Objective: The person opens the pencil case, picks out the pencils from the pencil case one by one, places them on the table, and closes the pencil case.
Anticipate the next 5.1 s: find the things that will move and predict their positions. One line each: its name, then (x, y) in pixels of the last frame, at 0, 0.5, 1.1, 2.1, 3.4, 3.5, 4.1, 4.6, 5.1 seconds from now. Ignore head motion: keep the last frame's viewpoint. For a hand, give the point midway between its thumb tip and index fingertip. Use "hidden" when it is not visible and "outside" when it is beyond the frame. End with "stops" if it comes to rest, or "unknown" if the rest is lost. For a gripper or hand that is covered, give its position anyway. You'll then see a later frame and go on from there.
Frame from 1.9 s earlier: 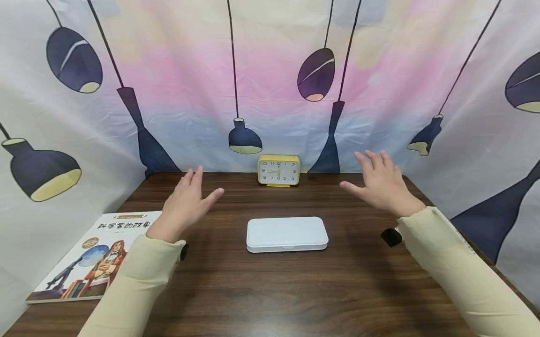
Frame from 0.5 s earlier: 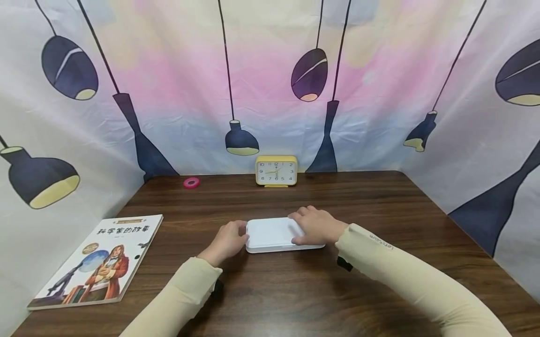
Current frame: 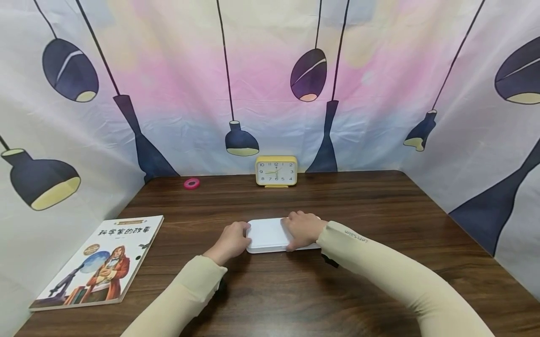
left hand: (242, 234) (246, 237) (246, 247) stops
right hand: (278, 236) (278, 237) (278, 236) (280, 238) (277, 209) (277, 206) (273, 192) (271, 200) (272, 195)

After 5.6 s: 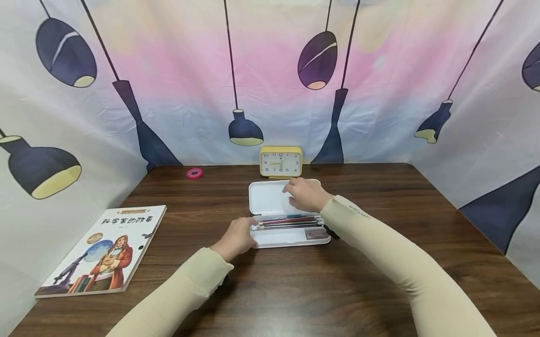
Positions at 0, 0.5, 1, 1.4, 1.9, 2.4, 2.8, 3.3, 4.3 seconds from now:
red pencil: (289, 222) (289, 222) (289, 222) (288, 221) (287, 221) (290, 215) (297, 213) (305, 209) (328, 207)
right hand: (280, 196) (293, 212) (296, 218) (294, 219) (295, 221) (300, 216) (309, 216) (316, 211) (339, 208)

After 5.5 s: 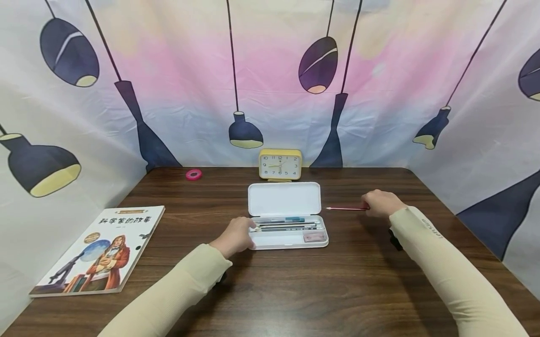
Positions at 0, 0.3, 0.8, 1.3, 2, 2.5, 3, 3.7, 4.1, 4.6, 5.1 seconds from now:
red pencil: (354, 209) (361, 208) (367, 210) stops
right hand: (361, 213) (368, 213) (374, 214) (379, 215) (378, 214) (373, 211) (363, 207) (345, 205) (334, 207) (322, 212) (306, 220)

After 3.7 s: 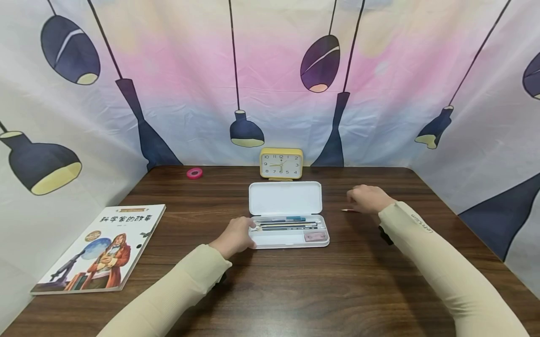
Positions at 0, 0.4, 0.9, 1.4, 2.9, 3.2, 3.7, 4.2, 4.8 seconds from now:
black pencil: hidden hidden (288, 226) (288, 226) (289, 226) (287, 224) (297, 218) (320, 209) (339, 208)
right hand: (346, 205) (335, 207) (323, 211) (307, 220) (299, 227) (301, 226) (311, 221) (331, 212) (353, 211)

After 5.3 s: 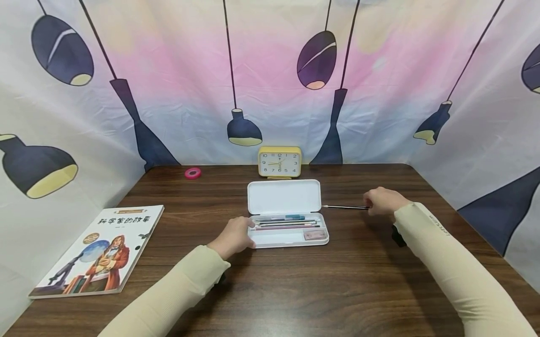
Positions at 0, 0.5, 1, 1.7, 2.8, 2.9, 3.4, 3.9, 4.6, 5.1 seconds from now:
black pencil: (351, 207) (364, 210) (371, 213) stops
right hand: (363, 211) (375, 213) (382, 215) (384, 215) (360, 209) (356, 209) (340, 211) (328, 214) (313, 216) (303, 220)

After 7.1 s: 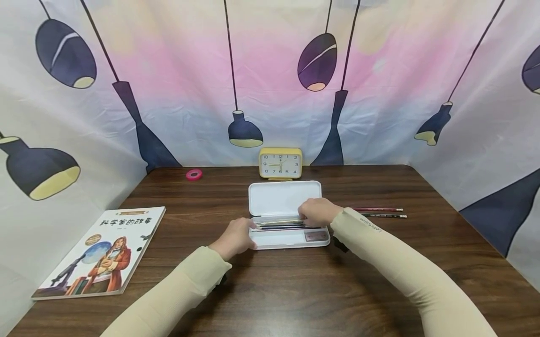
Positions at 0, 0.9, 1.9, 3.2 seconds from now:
yellow pencil: (287, 221) (302, 214) (317, 215) (341, 211)
right hand: (298, 222) (313, 216) (326, 218) (352, 215)

